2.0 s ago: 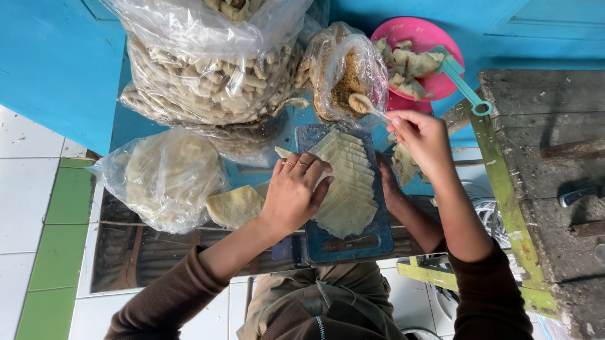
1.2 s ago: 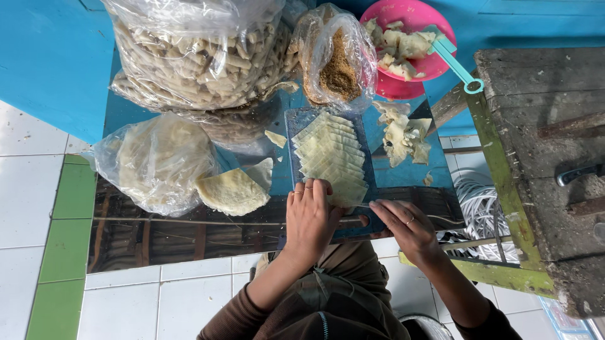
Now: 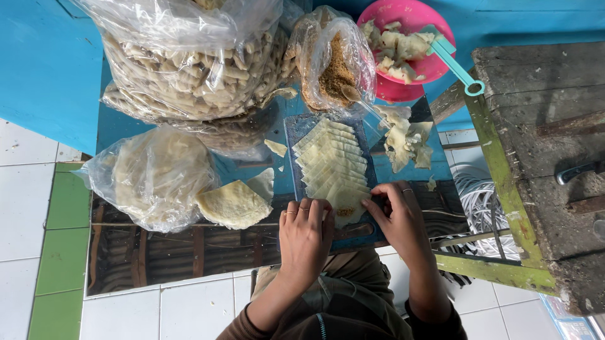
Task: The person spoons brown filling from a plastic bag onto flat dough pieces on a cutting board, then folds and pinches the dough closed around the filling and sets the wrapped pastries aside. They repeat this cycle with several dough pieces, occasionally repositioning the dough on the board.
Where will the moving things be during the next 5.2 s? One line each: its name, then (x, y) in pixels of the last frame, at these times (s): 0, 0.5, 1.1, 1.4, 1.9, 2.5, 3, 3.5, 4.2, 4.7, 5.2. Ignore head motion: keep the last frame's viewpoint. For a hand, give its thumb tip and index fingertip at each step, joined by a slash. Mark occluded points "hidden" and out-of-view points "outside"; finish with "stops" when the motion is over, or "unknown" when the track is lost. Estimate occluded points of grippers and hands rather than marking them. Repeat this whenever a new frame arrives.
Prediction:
thin pale dough wrapper: (345, 207) (341, 208) (343, 209) (343, 210) (343, 206) (342, 211) (343, 206) (340, 194) (335, 187) (388, 164) hidden
left hand: (331, 212)/(325, 209) (331, 218)/(329, 207) (336, 227)/(327, 216) (338, 239)/(334, 216) (334, 211)/(331, 209) (332, 217)/(330, 209) (334, 202)/(330, 199) (334, 192)/(326, 187) (331, 191)/(323, 182) (336, 200)/(318, 185) (340, 197)/(328, 190)
right hand: (365, 203)/(375, 193) (356, 204)/(365, 189) (356, 211)/(372, 191) (352, 214)/(362, 192) (351, 214)/(355, 187) (353, 216)/(351, 206) (356, 204)/(353, 197) (349, 192)/(357, 186) (360, 196)/(344, 182) (403, 167)/(395, 157) unknown

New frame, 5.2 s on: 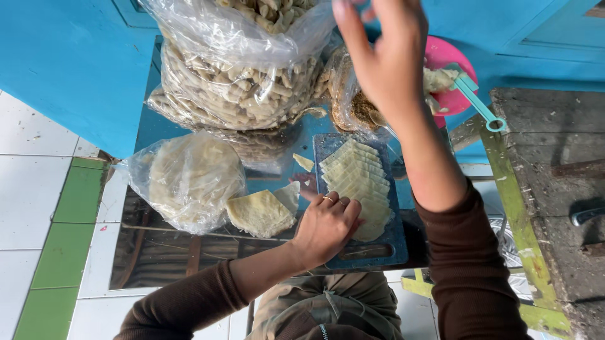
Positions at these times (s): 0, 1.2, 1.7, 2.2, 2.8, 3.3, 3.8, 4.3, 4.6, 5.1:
small clear plastic spoon: hidden (383, 123) (393, 149) (380, 225) (397, 205) (385, 121) (388, 127) stops
left hand: (361, 222)/(350, 214) (353, 227)/(349, 212) (361, 235)/(351, 204) (363, 238)/(349, 204) (367, 250)/(352, 206) (355, 232)/(354, 208) (360, 248)/(358, 217) (351, 251)/(351, 234) (351, 244)/(351, 237) (352, 230)/(351, 225)

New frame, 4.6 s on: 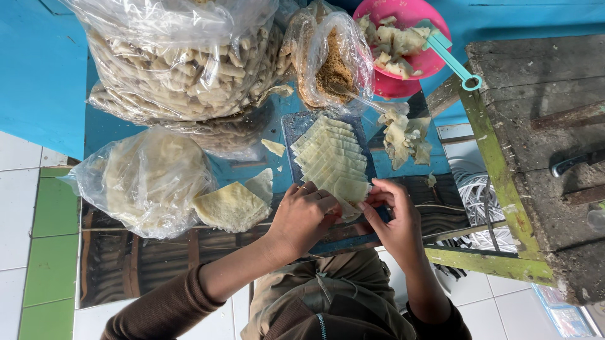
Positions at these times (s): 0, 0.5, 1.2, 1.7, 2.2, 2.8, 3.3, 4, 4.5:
thin pale dough wrapper: (350, 202) (346, 202) (342, 202) (343, 200) (341, 196) (340, 198) (342, 194) (335, 180) (359, 148)
left hand: (333, 222)/(332, 215) (333, 208)/(331, 204) (334, 209)/(332, 201) (338, 215)/(334, 206) (339, 203)/(327, 200) (339, 207)/(329, 199) (336, 200)/(331, 194) (338, 200)/(322, 182) (338, 199)/(321, 187)
right hand: (362, 206)/(374, 182) (353, 219)/(361, 191) (353, 210)/(352, 202) (356, 210)/(355, 202) (349, 202)/(355, 192) (351, 202)/(349, 191) (358, 200)/(352, 191) (371, 194)/(347, 173) (376, 149)/(373, 137)

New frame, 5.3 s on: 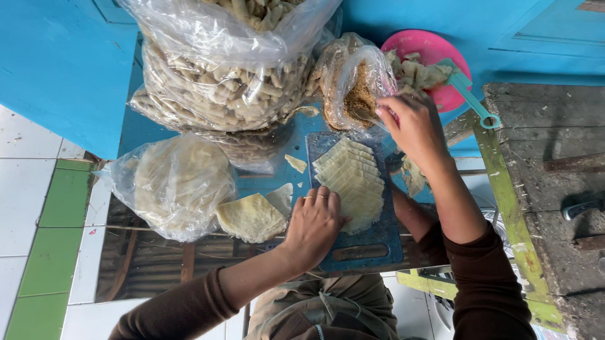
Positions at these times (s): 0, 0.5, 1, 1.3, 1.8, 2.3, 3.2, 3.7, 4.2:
small clear plastic spoon: (376, 121) (377, 120) (373, 118) (377, 112) (376, 198) (370, 211) (373, 123) stops
left hand: (348, 219)/(332, 201) (338, 216)/(328, 208) (340, 216)/(332, 210) (340, 210)/(333, 204) (348, 220)/(337, 196) (349, 223)/(338, 199) (351, 235)/(345, 206) (340, 233)/(344, 223) (342, 222)/(341, 220)
right hand: (372, 104)/(375, 94) (375, 122)/(376, 108) (375, 110)/(370, 103) (382, 108)/(380, 100) (393, 202)/(386, 194) (397, 222)/(391, 212) (377, 160)/(377, 146) (370, 208)/(379, 199) (362, 229)/(364, 215)

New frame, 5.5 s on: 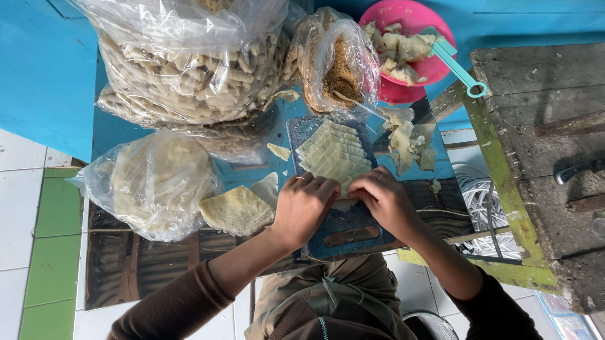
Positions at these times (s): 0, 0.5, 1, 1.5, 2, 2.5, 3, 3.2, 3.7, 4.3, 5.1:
small clear plastic spoon: (358, 104) (358, 104) (358, 104) (358, 104) (358, 104) (358, 104) (359, 95) (347, 84) (356, 90) (360, 90) (360, 188)
thin pale dough wrapper: (344, 195) (341, 187) (340, 180) (339, 171) (378, 66) hidden hidden hidden hidden hidden hidden
left hand: (335, 196)/(332, 192) (335, 186)/(330, 182) (336, 180)/(330, 178) (338, 184)/(326, 173) (334, 185)/(325, 177) (332, 186)/(321, 179) (334, 189)/(325, 184) (332, 189)/(324, 185) (333, 192)/(327, 179) (335, 196)/(328, 177) (343, 200)/(329, 171)
right hand: (355, 195)/(354, 187) (349, 187)/(354, 180) (351, 179)/(354, 173) (367, 185)/(346, 165) (387, 81)/(394, 70) (338, 63)/(336, 54) (353, 90)/(351, 81) (348, 83)/(342, 73) (364, 92)/(349, 83) (364, 92)/(357, 83) (380, 202)/(367, 190)

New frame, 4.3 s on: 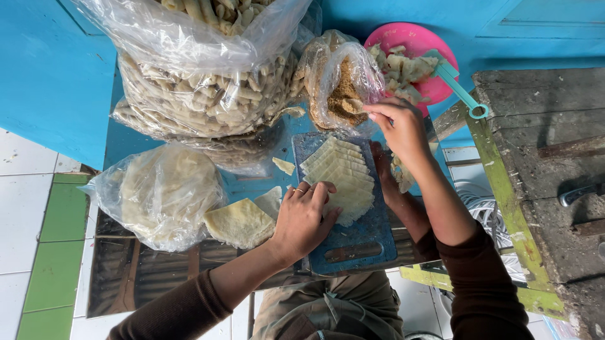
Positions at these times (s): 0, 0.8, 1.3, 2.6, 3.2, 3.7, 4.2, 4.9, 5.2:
small clear plastic spoon: (365, 109) (363, 203) (362, 204) (361, 118) stops
left hand: (338, 211)/(332, 192) (346, 216)/(333, 186) (352, 225)/(334, 186) (342, 237)/(338, 201) (333, 227)/(339, 217) (333, 216)/(337, 209) (333, 227)/(346, 219) (330, 220)/(345, 206) (337, 202)/(335, 197)
right hand: (369, 111)/(362, 101) (383, 218)/(370, 206) (379, 212)/(369, 200) (366, 209)/(376, 201) (364, 210)/(369, 191) (348, 231)/(364, 191) (360, 217)/(374, 186) (356, 222)/(355, 190) (349, 219)/(355, 186)

